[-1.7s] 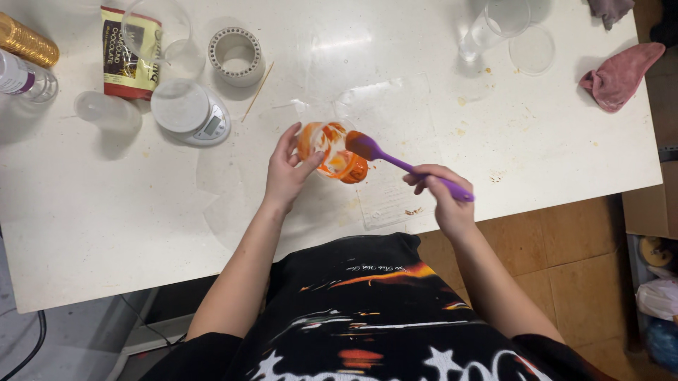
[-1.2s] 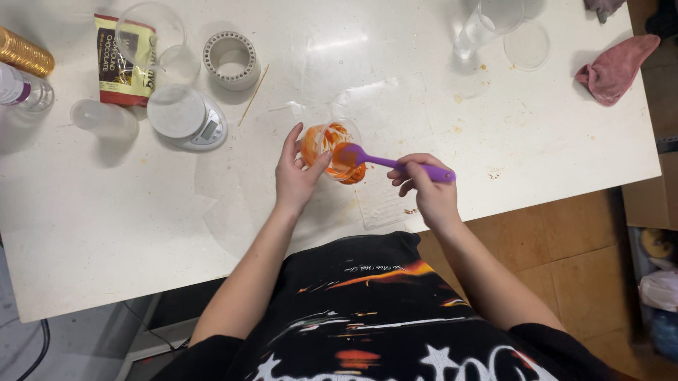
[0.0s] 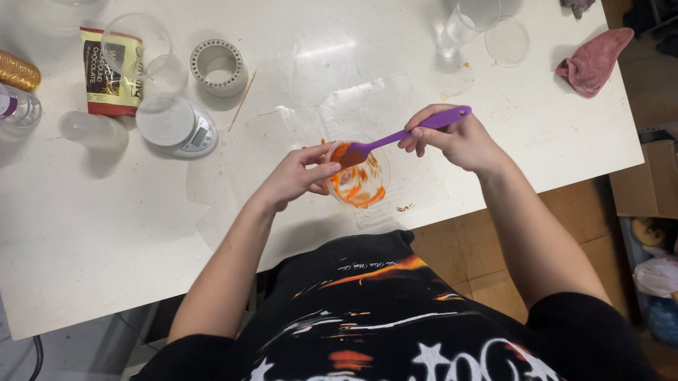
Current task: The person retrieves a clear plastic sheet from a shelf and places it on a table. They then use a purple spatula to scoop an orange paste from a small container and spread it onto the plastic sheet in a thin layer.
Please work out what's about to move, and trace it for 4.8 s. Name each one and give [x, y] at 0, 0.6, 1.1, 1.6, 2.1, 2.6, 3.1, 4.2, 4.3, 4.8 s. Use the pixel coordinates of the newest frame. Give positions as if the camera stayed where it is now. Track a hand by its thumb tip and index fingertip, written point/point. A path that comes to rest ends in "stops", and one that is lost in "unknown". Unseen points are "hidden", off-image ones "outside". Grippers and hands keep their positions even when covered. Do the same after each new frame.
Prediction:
purple spatula: [400, 135] [393, 156] [409, 168] [409, 202] [406, 168] [404, 179] [400, 184] [393, 169] [393, 171] [376, 174]
small clear plastic container of orange paste: [355, 177] [358, 191] [333, 157] [321, 134] [336, 130] [340, 116] [316, 128] [343, 163] [345, 160] [346, 140]
left hand: [339, 165]/[342, 147] [343, 155]/[355, 156] [315, 152]/[303, 134] [299, 136]/[288, 121] [341, 155]/[317, 109] [343, 149]/[320, 99] [325, 157]/[295, 114] [330, 159]/[314, 131] [329, 157]/[310, 130] [344, 162]/[308, 135]
right hand: [414, 130]/[409, 130] [406, 149]/[400, 153] [428, 184]/[420, 180] [420, 228]/[410, 219] [423, 186]/[416, 178] [434, 184]/[426, 181] [415, 196]/[408, 190] [413, 172]/[403, 168] [415, 172]/[403, 170] [403, 182]/[389, 176]

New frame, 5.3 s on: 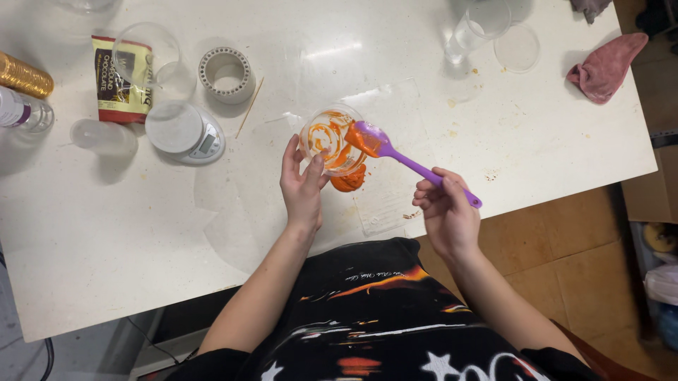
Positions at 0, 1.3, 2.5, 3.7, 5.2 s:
purple spatula: [414, 166] [431, 178] [378, 178] [378, 197] [375, 183]
small clear plastic container of orange paste: [333, 141] [321, 138] [275, 181] [334, 164] [266, 172]
left hand: [319, 157]/[298, 137] [314, 153]/[282, 125] [271, 186]/[246, 174] [310, 168]/[306, 161] [242, 182]/[241, 175]
right hand: [447, 181]/[435, 172] [455, 191]/[446, 184] [401, 168]/[386, 172] [391, 221]/[380, 206] [394, 174]/[384, 176]

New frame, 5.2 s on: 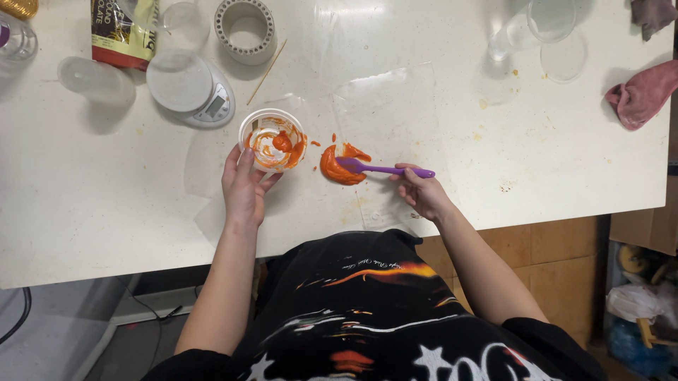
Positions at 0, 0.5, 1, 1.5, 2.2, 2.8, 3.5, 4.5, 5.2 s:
purple spatula: [383, 169] [394, 163] [398, 168] [419, 191] [385, 135] [381, 119] [364, 163] [389, 135] [373, 151]
small clear plastic container of orange paste: [273, 142] [285, 139] [346, 141] [304, 130] [266, 142] [260, 153] [256, 161] [287, 155] [321, 150]
left hand: [247, 150]/[245, 141] [262, 149]/[253, 138] [316, 140]/[313, 130] [277, 133]/[271, 125] [240, 152]/[239, 142] [237, 168]/[233, 160] [233, 179]/[228, 173] [270, 161]/[255, 150] [300, 151]/[290, 138]
right hand: [406, 164]/[394, 164] [423, 158]/[410, 159] [423, 185]/[412, 176] [433, 213]/[426, 203] [417, 136]/[404, 131] [407, 129]/[401, 122] [392, 161]/[381, 156] [418, 137]/[413, 138] [401, 162]/[398, 153]

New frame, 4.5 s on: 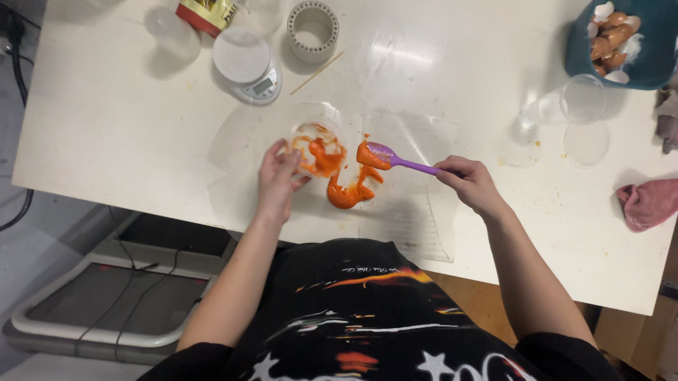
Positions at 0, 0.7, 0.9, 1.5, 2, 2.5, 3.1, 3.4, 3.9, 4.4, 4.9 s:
purple spatula: [411, 165] [393, 173] [397, 175] [417, 180] [451, 195] [443, 187] [410, 178] [428, 185] [453, 210] [389, 223] [347, 224]
small clear plastic container of orange paste: [317, 150] [345, 160] [348, 159] [380, 162] [434, 179] [423, 184] [391, 185] [403, 185] [446, 166] stops
left hand: [298, 152]/[286, 140] [329, 152]/[321, 139] [332, 150]/[324, 136] [364, 150]/[354, 139] [410, 169]/[395, 157] [395, 173]/[374, 164] [363, 174]/[347, 167] [376, 172]/[356, 167] [382, 178]/[375, 166] [308, 218]/[303, 179] [303, 224]/[309, 182]
right hand: [436, 175]/[431, 174] [416, 191]/[415, 182] [418, 192]/[417, 183] [441, 199]/[438, 192] [470, 214]/[466, 206] [461, 204]/[458, 195] [433, 199]/[428, 193] [451, 210]/[448, 203] [465, 242]/[463, 235] [395, 248]/[396, 242] [344, 243]/[349, 239]

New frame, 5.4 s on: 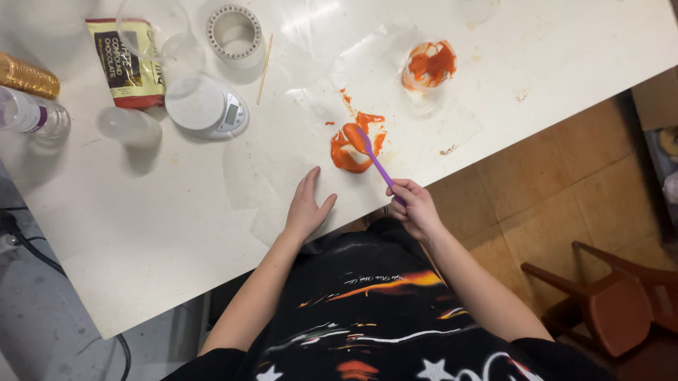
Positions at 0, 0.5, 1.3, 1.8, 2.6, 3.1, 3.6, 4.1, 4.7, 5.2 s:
purple spatula: [378, 166] [468, 91] [444, 92] [411, 155] [369, 187] [396, 147] [428, 113] [441, 99] [409, 133] [380, 163]
left hand: [334, 197]/[316, 168] [326, 189]/[304, 167] [320, 187]/[297, 170] [325, 195]/[310, 174] [315, 205]/[298, 183] [310, 203]/[293, 183] [306, 198]/[286, 184] [303, 198]/[282, 185] [308, 200]/[288, 185] [315, 205]/[296, 185]
right hand: [396, 187]/[392, 184] [478, 126]/[476, 122] [463, 117]/[464, 112] [428, 173]/[427, 170] [383, 201]/[382, 201] [409, 162]/[411, 159] [446, 133]/[448, 128] [459, 114]/[450, 122] [424, 149]/[427, 145] [390, 177]/[393, 171]

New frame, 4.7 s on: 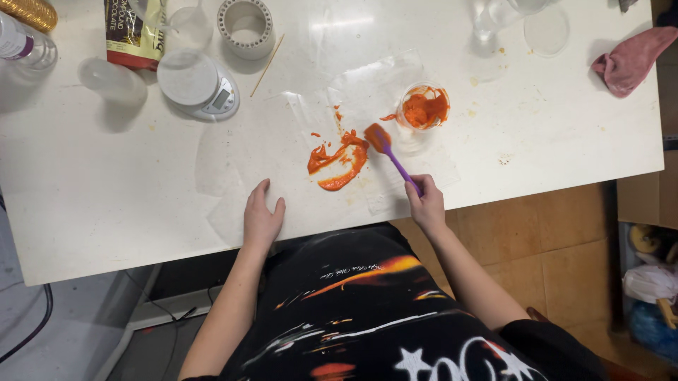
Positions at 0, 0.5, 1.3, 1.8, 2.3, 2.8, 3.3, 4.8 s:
purple spatula: [396, 163] [362, 184] [353, 176] [448, 141] [439, 133] [399, 152] [346, 173] [438, 137]
left hand: [282, 200]/[266, 180] [287, 207]/[274, 183] [284, 204]/[275, 179] [273, 197]/[259, 179] [271, 195]/[256, 180] [275, 196]/[262, 179] [281, 199]/[269, 177] [270, 193]/[256, 178]
right hand: [407, 182]/[410, 179] [367, 201]/[372, 195] [371, 200]/[370, 199] [451, 163]/[453, 159] [452, 157]/[456, 153] [414, 173]/[417, 169] [357, 190]/[361, 184] [453, 162]/[457, 157]

